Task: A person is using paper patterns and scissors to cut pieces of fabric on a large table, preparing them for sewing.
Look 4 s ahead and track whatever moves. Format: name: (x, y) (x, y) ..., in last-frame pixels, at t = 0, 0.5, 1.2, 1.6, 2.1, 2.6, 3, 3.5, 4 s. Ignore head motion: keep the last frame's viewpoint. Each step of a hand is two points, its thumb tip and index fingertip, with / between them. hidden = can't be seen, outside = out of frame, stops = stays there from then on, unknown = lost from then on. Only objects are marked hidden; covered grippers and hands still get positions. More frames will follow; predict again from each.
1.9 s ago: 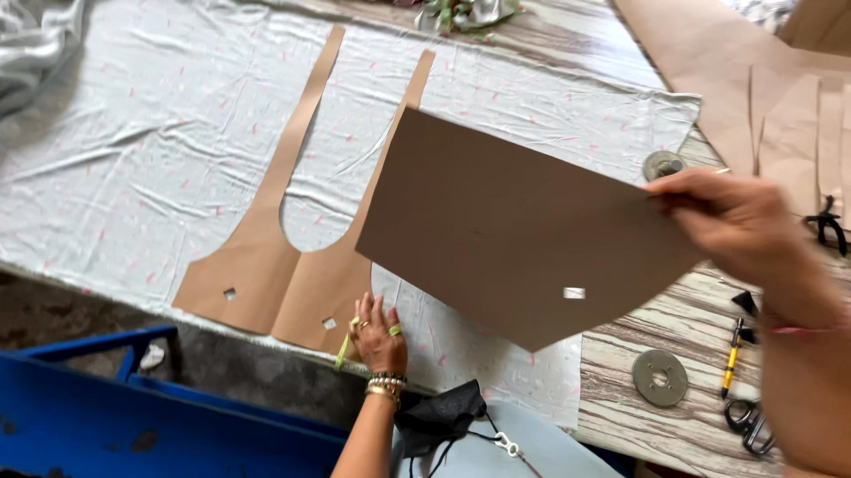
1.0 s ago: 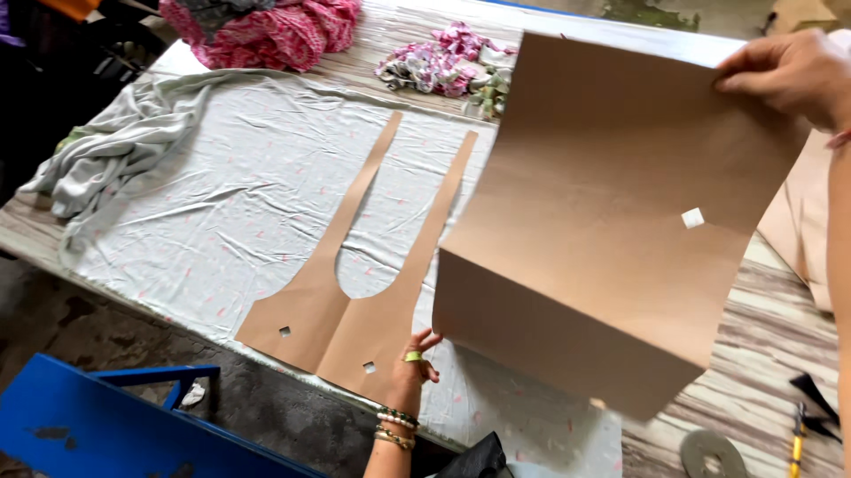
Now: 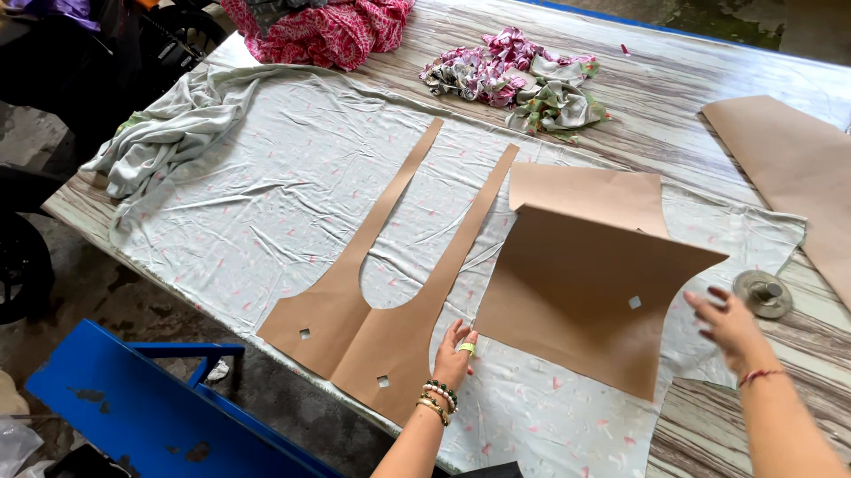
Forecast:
large rectangular brown paper pattern: (592, 259) (595, 267) (590, 244) (584, 242) (576, 264) (574, 305) (571, 306) stops
yellow measuring tape: (467, 348) (475, 353) (448, 376) (449, 372) (434, 379) (416, 397) (431, 406) (429, 414) (423, 416)
left hand: (474, 333)/(462, 319) (484, 340)/(476, 330) (454, 360)/(459, 362) (453, 358)/(458, 360) (437, 368)/(443, 368) (415, 378)/(434, 382) (442, 396)/(434, 391) (438, 405)/(431, 397) (430, 407)/(427, 400)
right hand: (683, 295)/(710, 289) (641, 327)/(657, 325) (662, 291)/(674, 289) (659, 289)/(666, 288) (665, 307)/(668, 309) (638, 376)/(641, 380) (634, 384)/(642, 386) (591, 346)/(618, 323) (561, 320)/(586, 300)

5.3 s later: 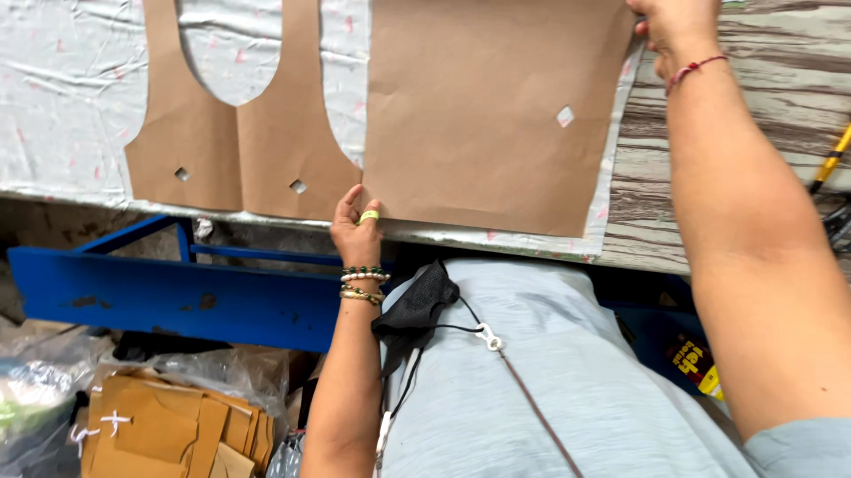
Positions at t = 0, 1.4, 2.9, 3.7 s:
large rectangular brown paper pattern: (489, 86) (512, 32) outside (491, 2)
yellow measuring tape: (370, 215) (371, 236) (346, 248) (310, 332)
left hand: (375, 202)/(362, 187) (375, 219)/(366, 212) (350, 237)/(340, 223) (310, 309)/(304, 296)
right hand: (630, 2)/(648, 4) (636, 25)/(639, 22) (506, 43)/outside (380, 298)/(380, 291)

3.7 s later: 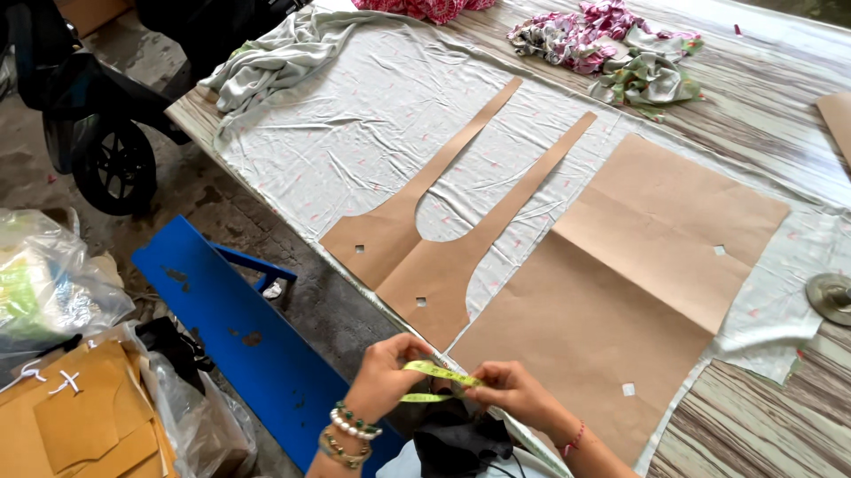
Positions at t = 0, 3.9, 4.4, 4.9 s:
yellow measuring tape: (436, 376) outside stops
left hand: (428, 369)/(432, 358) (481, 351)/(488, 327) (508, 384)/(517, 354) (504, 386)/(514, 358)
right hand: (465, 400)/(466, 396) (531, 451)/(508, 439) unknown

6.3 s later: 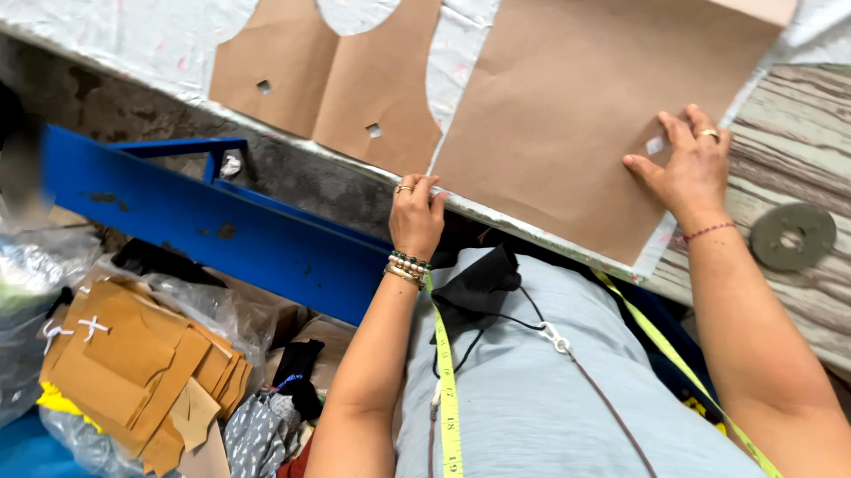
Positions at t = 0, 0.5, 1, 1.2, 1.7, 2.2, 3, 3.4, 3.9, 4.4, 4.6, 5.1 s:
large rectangular brown paper pattern: (605, 100) (599, 88) outside outside outside (648, 22) outside outside stops
left hand: (440, 192)/(438, 177) (458, 197)/(450, 180) (459, 201)/(450, 183) (457, 199)/(449, 185) (514, 149)/(517, 112) (542, 14)/outside (560, 20)/outside (617, 44)/outside (570, 59)/outside (509, 83)/(490, 46) (503, 92)/(483, 61) (490, 77)/(471, 61)
right hand: (630, 158)/(664, 115) (627, 159)/(664, 115) (634, 90)/(686, 23) (639, 87)/(704, 15) (640, 91)/(710, 13) (676, 97)/(710, 33) (684, 95)/(717, 22) (684, 97)/(717, 23) (669, 103)/(706, 27) (661, 94)/(698, 19) stops

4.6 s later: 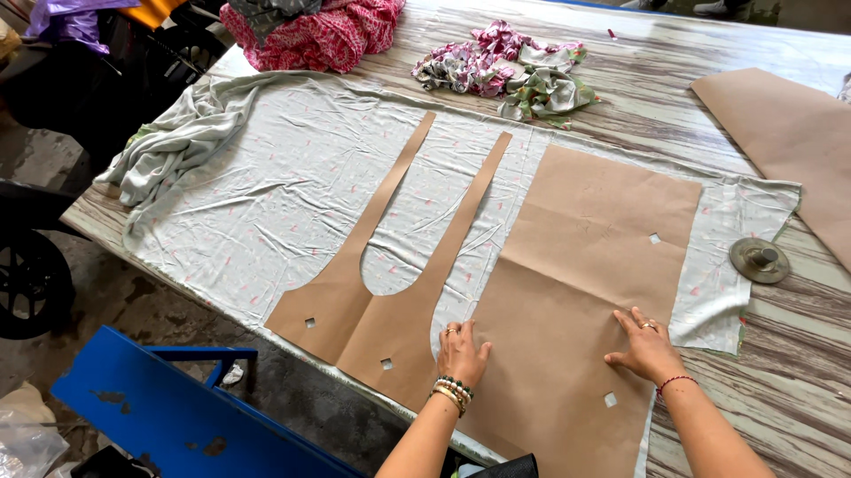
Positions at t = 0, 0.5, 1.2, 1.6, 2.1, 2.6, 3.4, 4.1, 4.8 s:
large rectangular brown paper pattern: (585, 292) (585, 292) (585, 292) (585, 292) (585, 298) (563, 351) (561, 362) (580, 299) (580, 299)
left hand: (489, 348)/(475, 326) (480, 337)/(467, 324) (470, 365)/(460, 348) (462, 381)/(453, 366) (462, 395)/(450, 376) (438, 393)/(439, 383) (442, 400)/(440, 389) (484, 443)/(488, 431) (490, 456)/(489, 452)
right hand: (607, 360)/(618, 314) (608, 359)/(618, 311) (608, 358)/(618, 312) (605, 358)/(618, 310) (623, 371)/(644, 345) (632, 439)/(640, 433) (637, 455)/(651, 451) outside outside

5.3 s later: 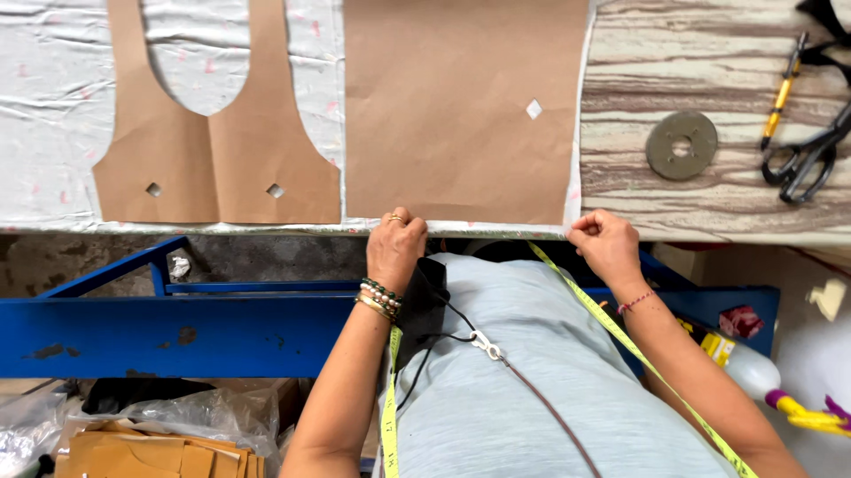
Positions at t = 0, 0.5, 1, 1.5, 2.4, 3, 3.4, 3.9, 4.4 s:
large rectangular brown paper pattern: (463, 86) (463, 86) (463, 86) (463, 86) (463, 86) (463, 86) (463, 86) (463, 86) (465, 105)
left hand: (424, 232)/(421, 232) (425, 227)/(416, 216) (425, 225)/(414, 223) (427, 210)/(414, 210) (449, 203)/(441, 160) (450, 202)/(441, 163) (449, 198)/(438, 163) (381, 180)/(367, 158) (358, 174)/(348, 162)
right hand: (573, 235)/(577, 230) (571, 235)/(579, 224) (521, 185)/(522, 153) (510, 198)/(502, 150) (594, 161)/(609, 131) (655, 172)/(698, 137) (646, 160)/(667, 156) (549, 188)/(564, 145) (548, 199)/(554, 153)

